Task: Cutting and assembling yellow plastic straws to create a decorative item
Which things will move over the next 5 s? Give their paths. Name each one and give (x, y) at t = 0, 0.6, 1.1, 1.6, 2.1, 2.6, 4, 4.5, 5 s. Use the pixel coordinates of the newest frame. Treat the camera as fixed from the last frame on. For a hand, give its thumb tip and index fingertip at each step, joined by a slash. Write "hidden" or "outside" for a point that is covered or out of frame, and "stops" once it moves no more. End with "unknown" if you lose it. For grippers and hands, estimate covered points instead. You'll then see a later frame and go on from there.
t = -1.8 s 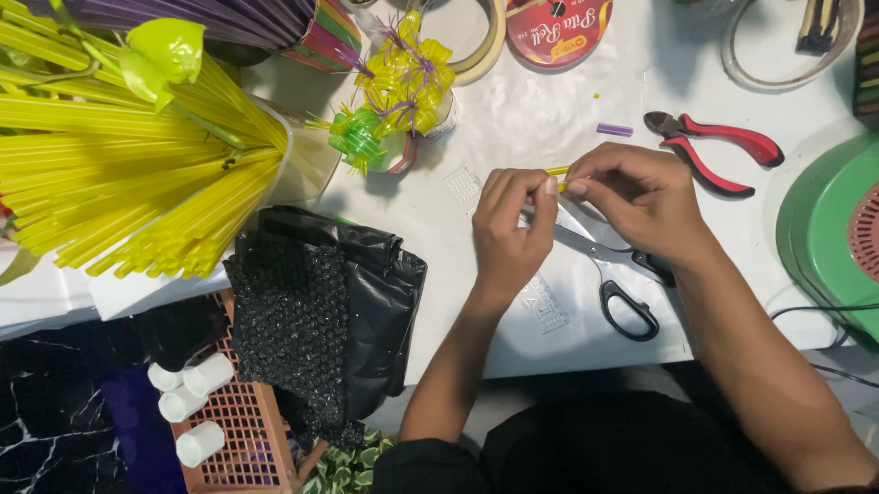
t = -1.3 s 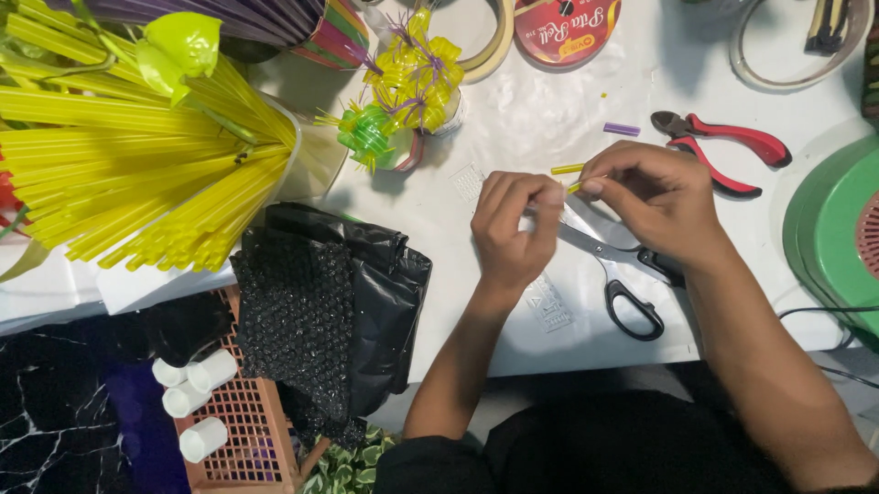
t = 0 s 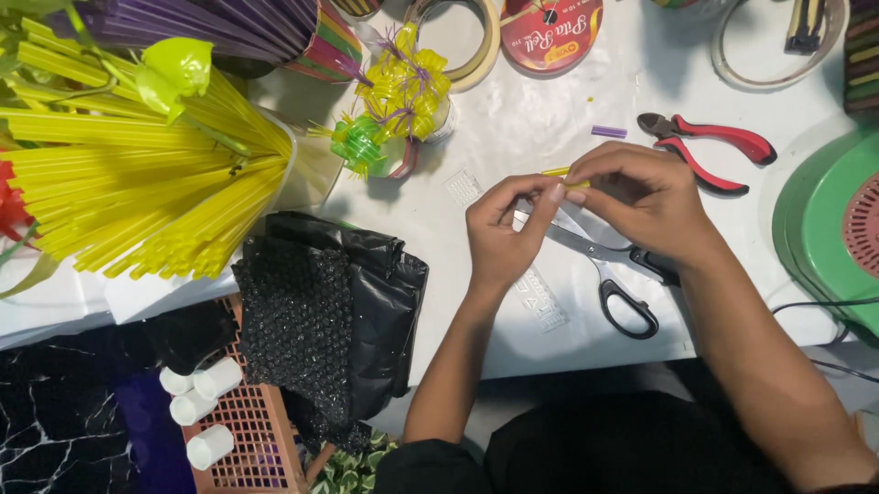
right hand: (563, 191)/(568, 186) (569, 185)/(575, 168) (570, 181)/(576, 183) (573, 180)/(575, 184) (577, 177)/(571, 180) (565, 185)/(564, 183) (572, 181)/(574, 176) (576, 184)/(583, 183) (570, 185)/(579, 186)

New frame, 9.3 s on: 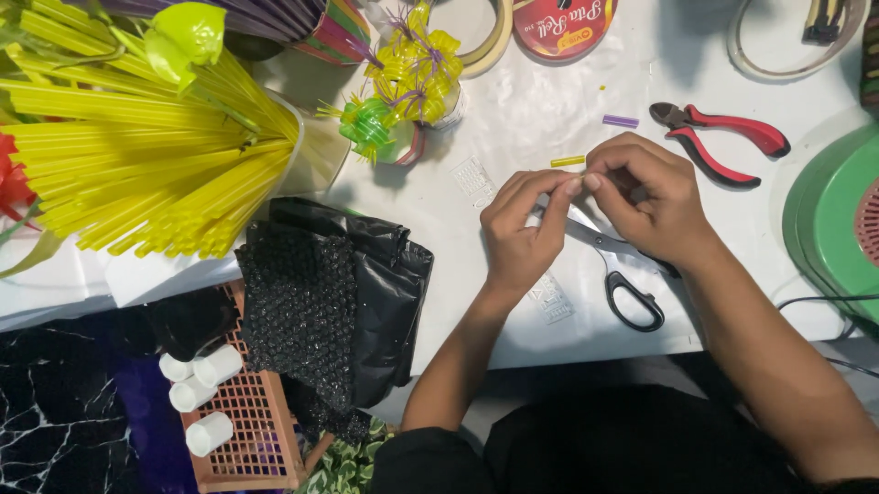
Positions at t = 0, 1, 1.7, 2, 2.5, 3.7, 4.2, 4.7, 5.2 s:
short yellow straw piece: (582, 177) (576, 141) stops
short yellow straw piece: hidden (544, 182) (573, 173) (574, 172) (574, 172) (564, 178) (572, 173) (567, 175) (574, 176)
left hand: (570, 178)/(575, 175) (538, 196)/(544, 167) (566, 184)/(560, 167) (568, 183)/(565, 170) (563, 180)/(567, 180) (551, 170)/(557, 163) (562, 178)/(566, 170) (570, 182)/(568, 165) (563, 180)/(569, 174)
right hand: (588, 173)/(591, 180) (589, 124)/(590, 121) (582, 172)/(579, 161) (581, 172)/(585, 171) (582, 164)/(582, 165) (567, 174)/(567, 170) (575, 166)/(585, 170) (578, 172)/(585, 171) (572, 177)/(584, 178)

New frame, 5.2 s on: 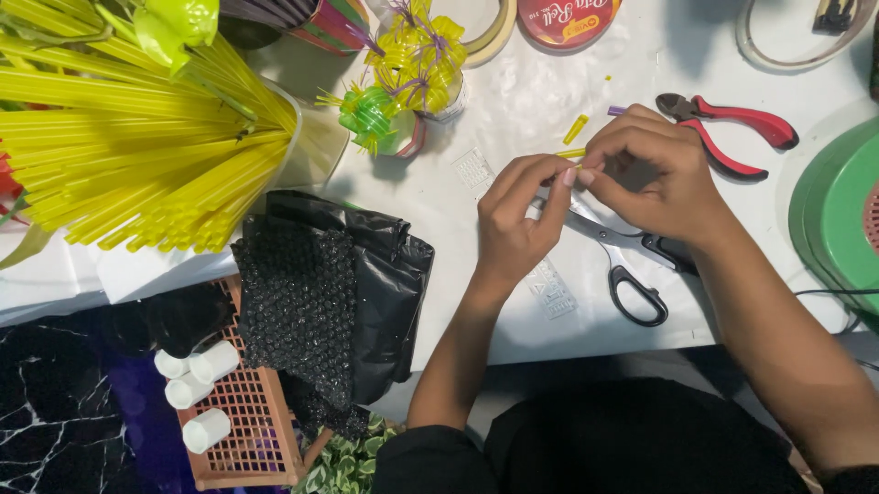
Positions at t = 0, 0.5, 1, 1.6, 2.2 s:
right hand: (574, 169)/(587, 169) (580, 155)/(589, 161) (577, 157)/(580, 164) (576, 160)/(577, 165) (601, 145)/(595, 135)

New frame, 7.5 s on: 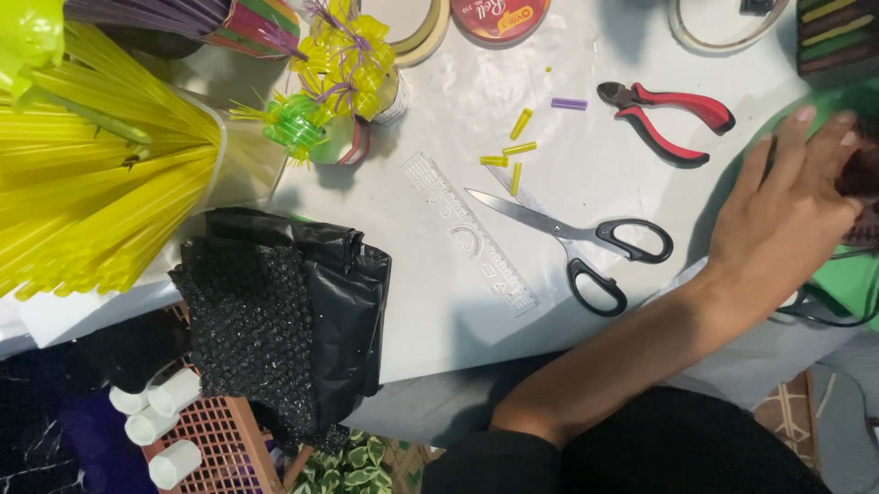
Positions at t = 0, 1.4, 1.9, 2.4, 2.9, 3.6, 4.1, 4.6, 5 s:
short yellow straw piece: (493, 161) (493, 161) (493, 161) (491, 159) (517, 153) (526, 127) (459, 116) stops
left hand: (827, 175)/(824, 193) (848, 186)/(837, 137) (478, 183)/(479, 156) (474, 166)/(477, 156) (496, 152)/(504, 150) (499, 155)/(503, 150) (491, 158)/(500, 134) (505, 165)/(501, 145) (500, 166)/(505, 162)

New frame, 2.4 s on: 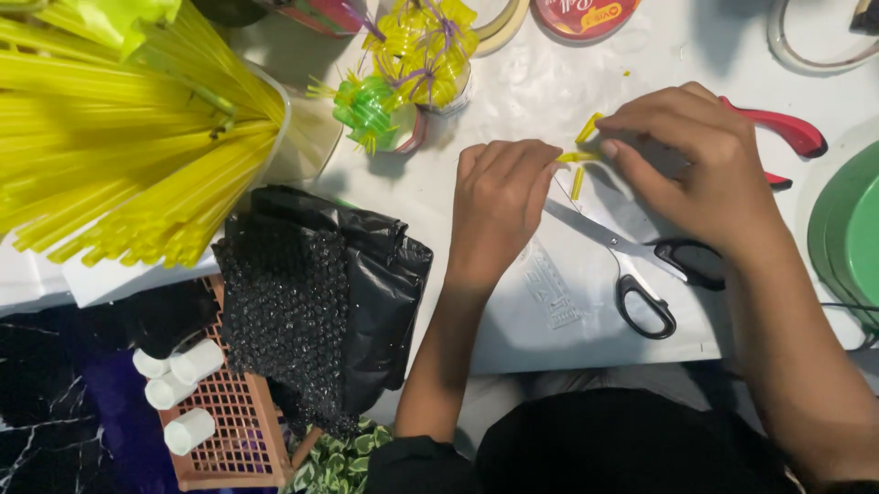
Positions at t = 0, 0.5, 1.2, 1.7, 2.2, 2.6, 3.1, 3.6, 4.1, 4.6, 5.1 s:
short yellow straw piece: (567, 158) (605, 155) (619, 128) (554, 109) stops
left hand: (555, 163)/(560, 154) (589, 152)/(598, 150) (581, 155)/(588, 149) (574, 157)/(591, 132) (593, 166)/(595, 145) (592, 167)/(597, 163) (590, 164)/(600, 160) (578, 160)/(588, 144) (584, 165)/(593, 156) (594, 164)/(596, 151) (599, 164)/(600, 145)
right hand: (605, 142)/(601, 130) (613, 156)/(611, 149) (630, 123)/(640, 121) (635, 120)/(635, 116) (615, 152)/(610, 143) (608, 159)/(607, 147) (604, 151)/(615, 154) (610, 161)/(597, 162) (603, 158)/(604, 154) (606, 153)/(612, 154) (604, 151)/(613, 152)

